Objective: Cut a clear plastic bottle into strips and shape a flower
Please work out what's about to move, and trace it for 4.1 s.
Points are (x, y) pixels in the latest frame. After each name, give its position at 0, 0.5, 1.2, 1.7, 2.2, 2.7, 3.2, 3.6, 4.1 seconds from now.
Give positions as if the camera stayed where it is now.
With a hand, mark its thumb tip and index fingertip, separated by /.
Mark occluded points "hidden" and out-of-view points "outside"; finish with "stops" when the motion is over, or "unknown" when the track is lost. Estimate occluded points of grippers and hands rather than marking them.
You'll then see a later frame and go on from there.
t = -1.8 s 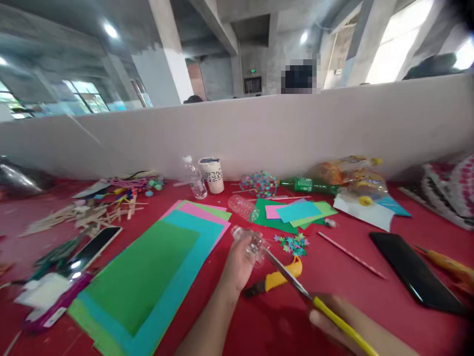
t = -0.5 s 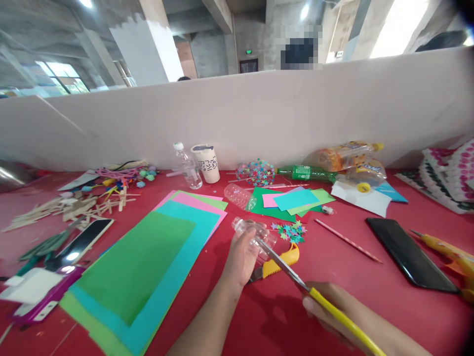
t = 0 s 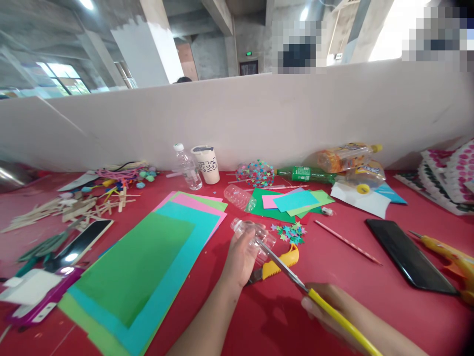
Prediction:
left hand: (255, 231)/(254, 227) (254, 231)/(252, 226) (257, 233)/(254, 227) (257, 234)/(253, 227) (263, 238)/(257, 228) (265, 239)/(258, 228) (266, 240)/(257, 228) stops
right hand: (297, 307)/(319, 320) (294, 306)/(320, 314) (303, 305)/(314, 326) (298, 303)/(319, 320) (301, 301)/(317, 324) (302, 299)/(311, 323) (301, 301)/(320, 321) (301, 296)/(316, 321) (303, 294)/(314, 320)

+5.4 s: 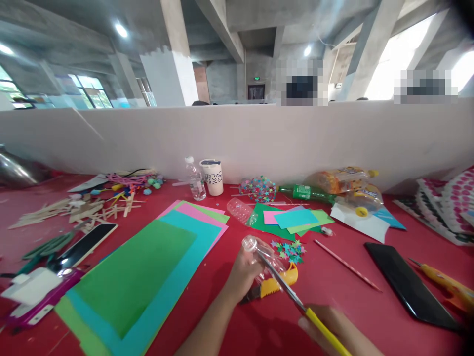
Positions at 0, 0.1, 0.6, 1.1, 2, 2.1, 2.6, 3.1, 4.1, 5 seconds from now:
clear plastic bottle top: (262, 256) (262, 256) (262, 257) (257, 253) (266, 260) (266, 259) (264, 259) (274, 261) (280, 270) (244, 249)
scissors with yellow and red handles: (304, 310) (304, 309) (303, 306) (306, 300) (312, 292) (313, 289) (311, 289) (321, 280) (296, 310) (310, 317)
left hand: (270, 260)/(264, 249) (270, 260)/(263, 248) (269, 260)/(261, 246) (261, 252)/(254, 238) (270, 266)/(267, 248) (270, 266)/(266, 247) (266, 259)/(263, 244) (284, 268)/(278, 254) (293, 275)/(284, 261) (248, 241)/(245, 236)
right hand: (299, 321)/(312, 338) (295, 321)/(313, 339) (297, 310)/(310, 337) unknown

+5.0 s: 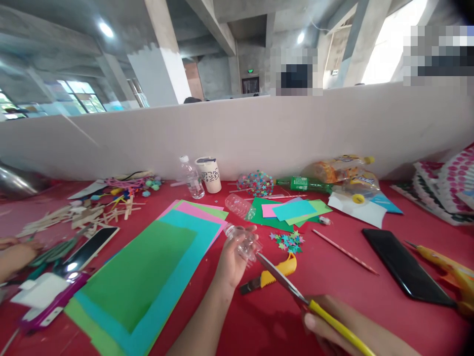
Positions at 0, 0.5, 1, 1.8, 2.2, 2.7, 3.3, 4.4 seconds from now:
clear plastic bottle top: (242, 242) (249, 245) (249, 244) (249, 245) (249, 244) (253, 247) (255, 248) (258, 249)
left hand: (245, 235)/(242, 230) (250, 237)/(248, 233) (249, 236)/(246, 232) (251, 237)/(247, 232) (251, 237)/(246, 232) (254, 241)/(250, 234) (259, 244)/(253, 237) (262, 247)/(257, 237)
right hand: (306, 320)/(321, 347) (298, 315)/(315, 340) (297, 310)/(312, 340) (295, 306)/(312, 332) (293, 308)/(312, 333) (292, 310)/(310, 333) (294, 310)/(309, 332) (291, 303)/(308, 332)

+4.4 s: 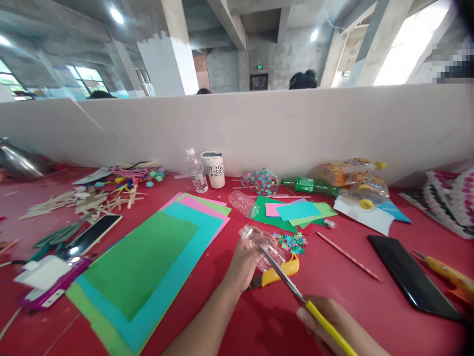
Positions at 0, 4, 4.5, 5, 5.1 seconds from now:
clear plastic bottle top: (263, 247) (262, 248) (263, 248) (252, 242) (263, 249)
scissors with yellow and red handles: (304, 302) hidden hidden (310, 288) (314, 281)
left hand: (267, 245)/(262, 235) (268, 249)/(261, 239) (270, 251)/(261, 238) (258, 240)/(252, 230) (265, 246)/(260, 235)

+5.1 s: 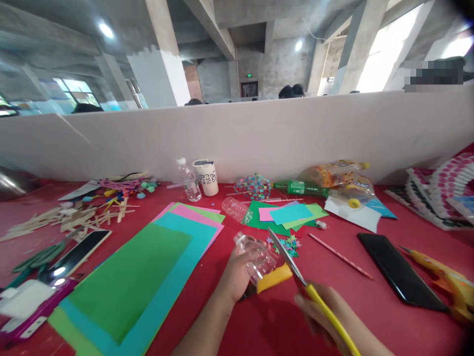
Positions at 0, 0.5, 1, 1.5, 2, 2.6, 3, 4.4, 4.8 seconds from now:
clear plastic bottle top: (256, 256) (273, 272) (273, 274) (273, 270) (270, 267) (242, 247) (263, 264) (281, 259) (275, 262)
scissors with yellow and red handles: (305, 285) (310, 275) (314, 273) (328, 268) (321, 270) (307, 299) (315, 275) (330, 249) (330, 244)
left hand: (257, 252)/(252, 241) (281, 276)/(273, 251) (276, 268)/(277, 257) (277, 276)/(276, 257) (280, 270)/(273, 256) (245, 242)/(240, 233) (264, 264)/(260, 243) (267, 246)/(294, 272) (266, 242)/(297, 273)
right hand: (293, 295)/(311, 321) (292, 289)/(304, 299) (294, 285)/(304, 294) (303, 273)/(306, 284) (296, 278)/(301, 290) (305, 317)/(320, 336) (294, 293)/(297, 298) (305, 251)/(296, 243) (305, 248)/(297, 241)

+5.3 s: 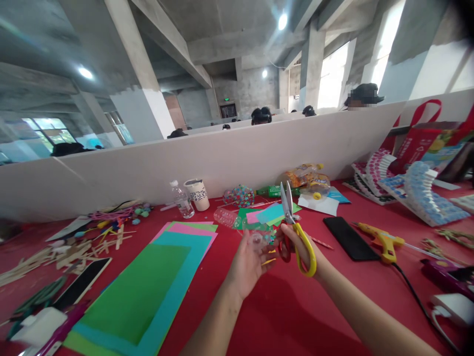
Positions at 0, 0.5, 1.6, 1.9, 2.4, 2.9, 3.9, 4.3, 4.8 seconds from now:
clear plastic bottle top: (261, 240) (267, 242) (258, 241) (257, 242) (265, 238) (267, 231) (268, 234) (265, 234) (257, 229)
scissors with yellow and red handles: (292, 226) (290, 227) (293, 242) (294, 242) (303, 235) (306, 236) (301, 235) (295, 239) (291, 236)
left hand: (251, 232)/(270, 238) (255, 240)/(256, 224) (258, 245)/(245, 229) (252, 241)/(241, 228) (256, 242)/(262, 245) (272, 252)/(275, 244) (262, 245)/(269, 247) (260, 244)/(263, 246) (254, 235)/(256, 239)
right hand: (276, 232)/(272, 231) (272, 236)/(270, 232) (273, 247)/(279, 247) (274, 249)/(278, 247) (281, 239)/(285, 239) (282, 239)/(284, 241) (280, 240)/(283, 240) (274, 245)/(279, 245) (275, 242)/(281, 248)

